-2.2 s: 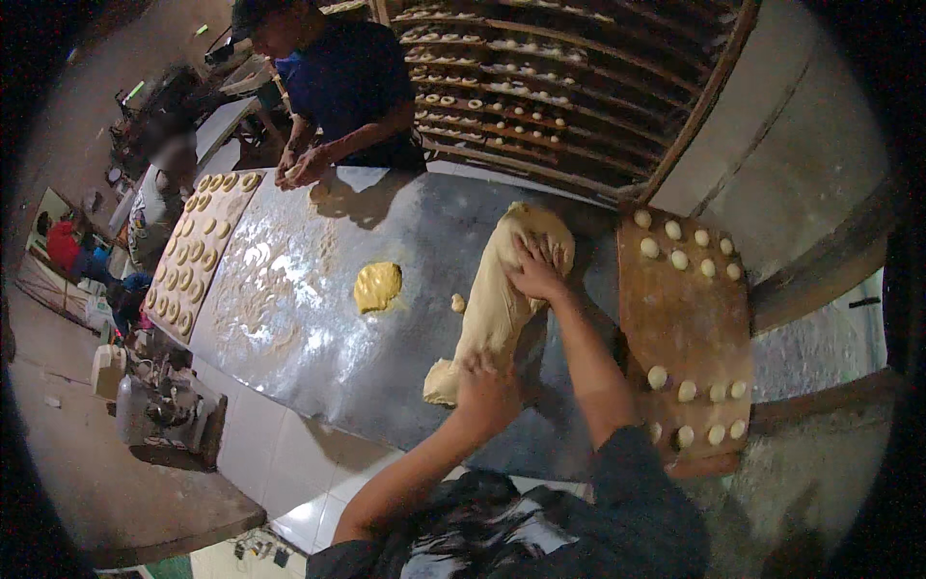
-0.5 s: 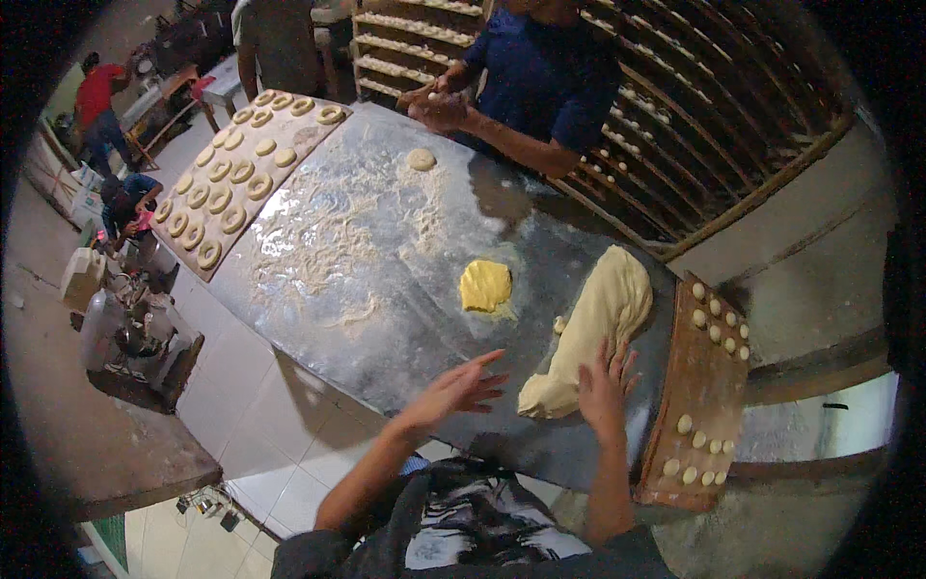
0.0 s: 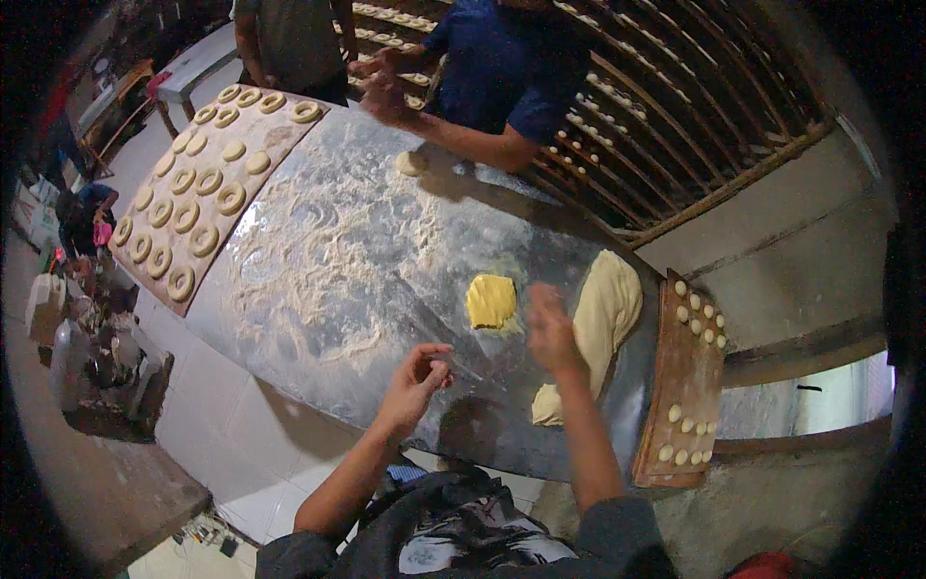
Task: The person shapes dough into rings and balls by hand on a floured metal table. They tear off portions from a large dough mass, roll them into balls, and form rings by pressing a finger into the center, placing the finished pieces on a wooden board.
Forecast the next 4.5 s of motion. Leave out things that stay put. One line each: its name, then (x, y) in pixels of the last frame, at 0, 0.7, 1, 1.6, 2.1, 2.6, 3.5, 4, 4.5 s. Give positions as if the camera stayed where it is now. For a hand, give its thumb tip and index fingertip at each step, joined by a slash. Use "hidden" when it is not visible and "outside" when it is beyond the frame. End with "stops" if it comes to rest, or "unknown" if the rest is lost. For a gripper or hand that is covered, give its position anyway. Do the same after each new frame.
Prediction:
left hand: (450, 377)/(453, 351) (555, 354)/(563, 326) (496, 290)/(511, 273) (584, 347)/(583, 315) (666, 375)/(655, 339) (627, 394)/(626, 364) (575, 405)/(574, 367) (575, 499)/(595, 481) (579, 413)/(569, 416)
right hand: (530, 311)/(533, 291) (586, 344)/(588, 296) (543, 367)/(512, 329) (603, 369)/(619, 322) (634, 367)/(626, 334) (665, 346)/(692, 324) (622, 414)/(624, 400) (567, 441)/(558, 438) (577, 454)/(591, 450)

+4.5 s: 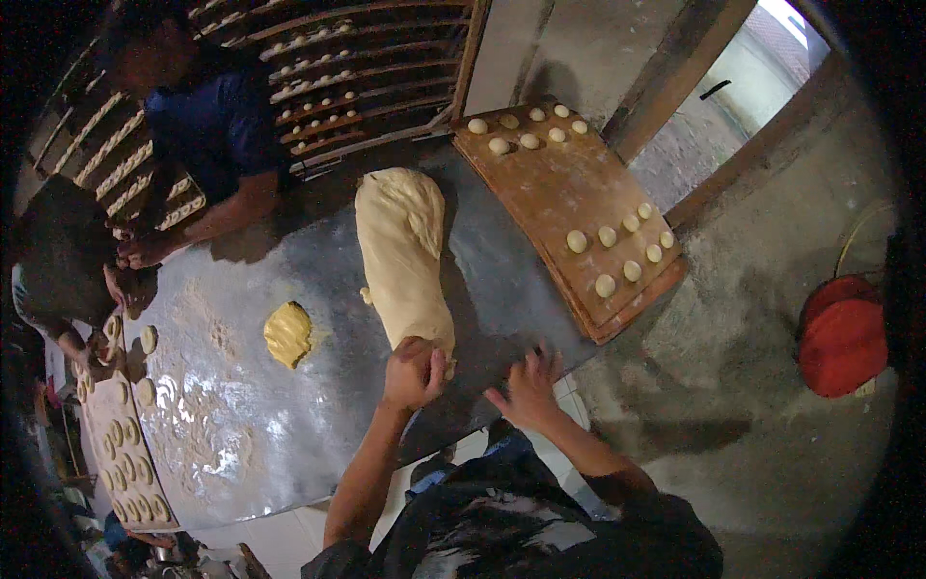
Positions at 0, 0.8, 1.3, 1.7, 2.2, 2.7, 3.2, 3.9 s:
large dough mass: (404, 263) (411, 243) (395, 260) (397, 259) (396, 268) (400, 259) (397, 269) (406, 276)
small dough ball: hidden (467, 334) (489, 364) (517, 340) (508, 349) (511, 320) (518, 335) (475, 349)
left hand: (442, 351)/(440, 360) (467, 333)/(457, 312) (453, 359)/(450, 351) (454, 354)/(448, 346) (502, 336)/(482, 335) (419, 296)/(407, 295) (416, 340)/(402, 346) (372, 379)/(379, 393)
right hand: (497, 375)/(510, 358) (442, 341)/(444, 330) (483, 361)/(482, 335) (488, 343)/(491, 315) (505, 322)/(492, 323) (489, 330)/(496, 313) (491, 336)/(489, 307) (461, 322)/(463, 293)

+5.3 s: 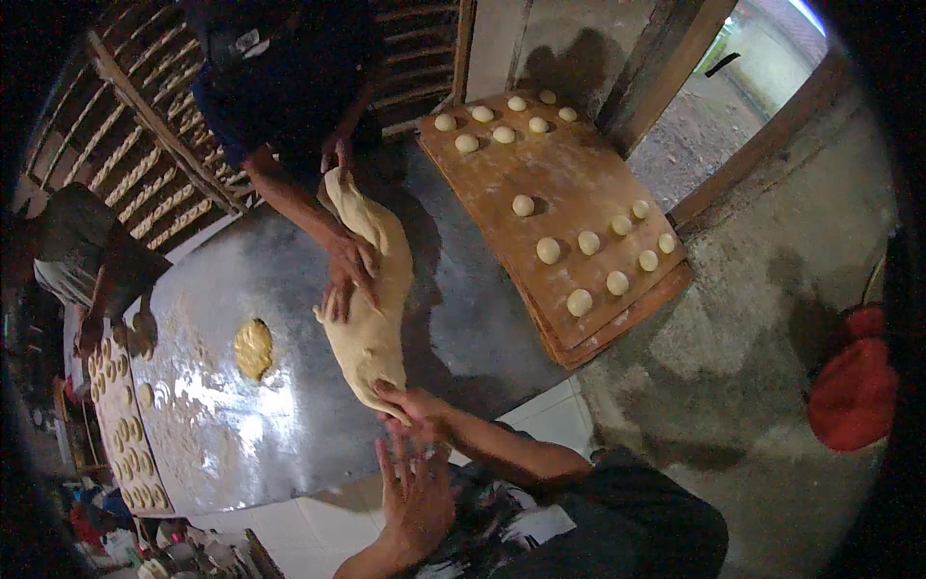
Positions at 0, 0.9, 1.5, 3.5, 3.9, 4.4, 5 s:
large dough mass: (368, 289) (359, 316) (361, 311) (361, 311) (361, 311) (362, 293) (359, 297)
small dough ball: hidden (471, 395) (461, 398) (467, 325) (451, 322) (575, 183) (565, 193)
left hand: (444, 451)/(433, 417) (376, 421)/(383, 403) (444, 382)/(441, 377) (318, 389)/(317, 384) (336, 410)/(337, 409) (387, 389)/(359, 380) (453, 460)/(446, 418)
right hand: (387, 382)/(376, 393) (436, 354)/(445, 319) (454, 373)/(449, 371) (464, 361)/(460, 335) (430, 313)/(430, 285) (538, 182)/(554, 181) (416, 392)/(399, 399)

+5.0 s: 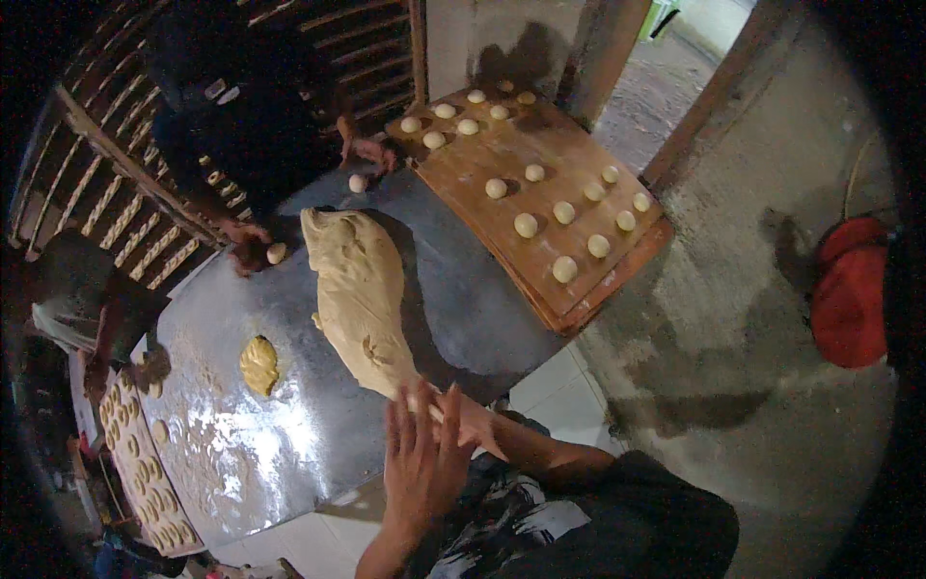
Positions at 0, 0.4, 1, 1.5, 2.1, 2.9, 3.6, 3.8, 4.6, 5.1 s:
small dough ball: hidden (481, 470) (495, 352) (484, 347) (479, 313) (473, 290) (591, 148) (572, 165) stops
small dough ball: hidden hidden hidden hidden hidden hidden hidden hidden (495, 455) (494, 340)
left hand: (469, 438)/(457, 396) (435, 390)/(432, 395) (447, 384)/(432, 370) (374, 339)/(371, 325) (379, 379)/(365, 362) (360, 406)/(362, 405) (407, 397)/(390, 385) (399, 424)/(383, 407) (413, 381)/(410, 387) (408, 397)/(407, 385)
right hand: (426, 382)/(411, 393) (478, 459)/(477, 440) (491, 324)/(491, 339) (466, 341)/(480, 315) (471, 325)/(474, 298) (457, 292)/(458, 263) (593, 147)/(601, 137) (494, 284)/(498, 264) (473, 455)/(482, 429) (474, 334)/(472, 302)

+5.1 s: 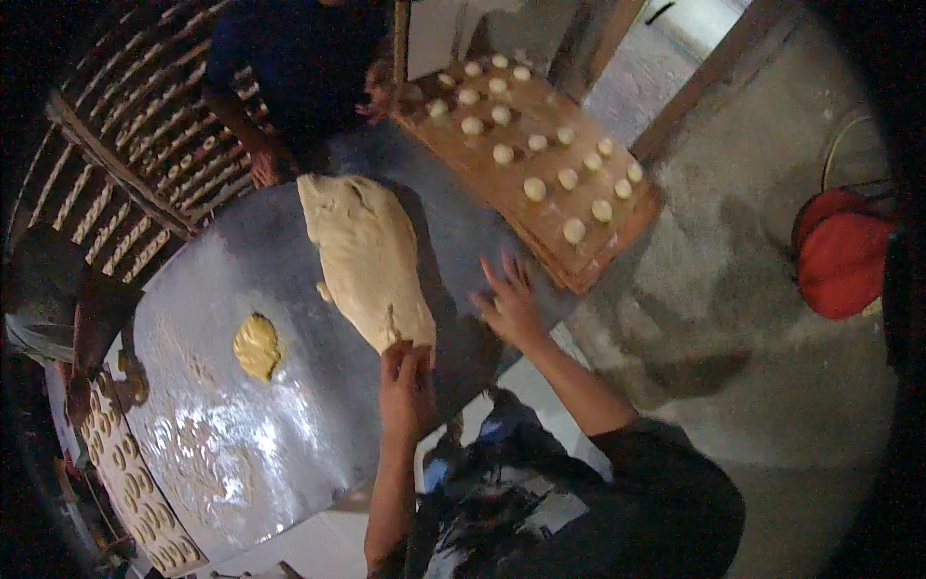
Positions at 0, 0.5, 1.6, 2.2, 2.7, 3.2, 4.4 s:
small dough ball: (537, 142) (537, 142) (537, 142) (537, 142) (537, 142) (536, 144) (515, 346)
small dough ball: (501, 304) (492, 342) (478, 327) (479, 282) (458, 268) (585, 123) (585, 123)
left hand: (425, 367)/(424, 354) (493, 328)/(480, 334) (387, 333)/(375, 336) (365, 405)/(357, 411) (385, 398)/(379, 402) (406, 415)/(394, 415) (433, 338)/(427, 316)
right hand: (480, 299)/(478, 266) (487, 308)/(479, 325) (461, 316)/(455, 289) (453, 288)/(448, 263) (452, 273)/(459, 253) (528, 143)/(532, 130) (492, 340)/(486, 302)

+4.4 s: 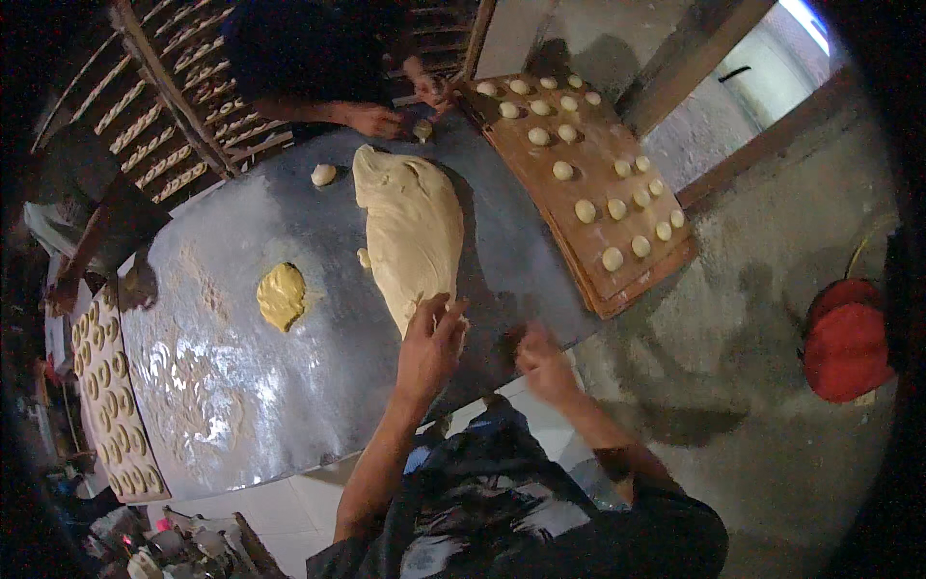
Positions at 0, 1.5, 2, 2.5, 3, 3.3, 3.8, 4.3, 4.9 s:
small dough ball: (532, 355) (517, 282) (517, 299) (527, 233) (590, 164) (590, 164) (590, 164) (590, 164) hidden
small dough ball: hidden hidden hidden hidden hidden hidden (541, 425) (535, 348) (516, 297)
left hand: (462, 328)/(463, 305) (381, 317)/(388, 312) (365, 348)/(372, 348) (377, 361)/(382, 361) (431, 356)/(401, 352) (488, 413)/(480, 381) (460, 351)/(453, 354) (426, 330)/(431, 314) (474, 352)/(473, 342)
right hand: (513, 344)/(515, 306) (502, 274)/(509, 253) (488, 289)/(491, 266) (520, 240)/(532, 224) (491, 364)/(487, 370) (425, 338)/(413, 347) (522, 423)/(530, 421) (527, 351)/(529, 339) (506, 288)/(519, 259)

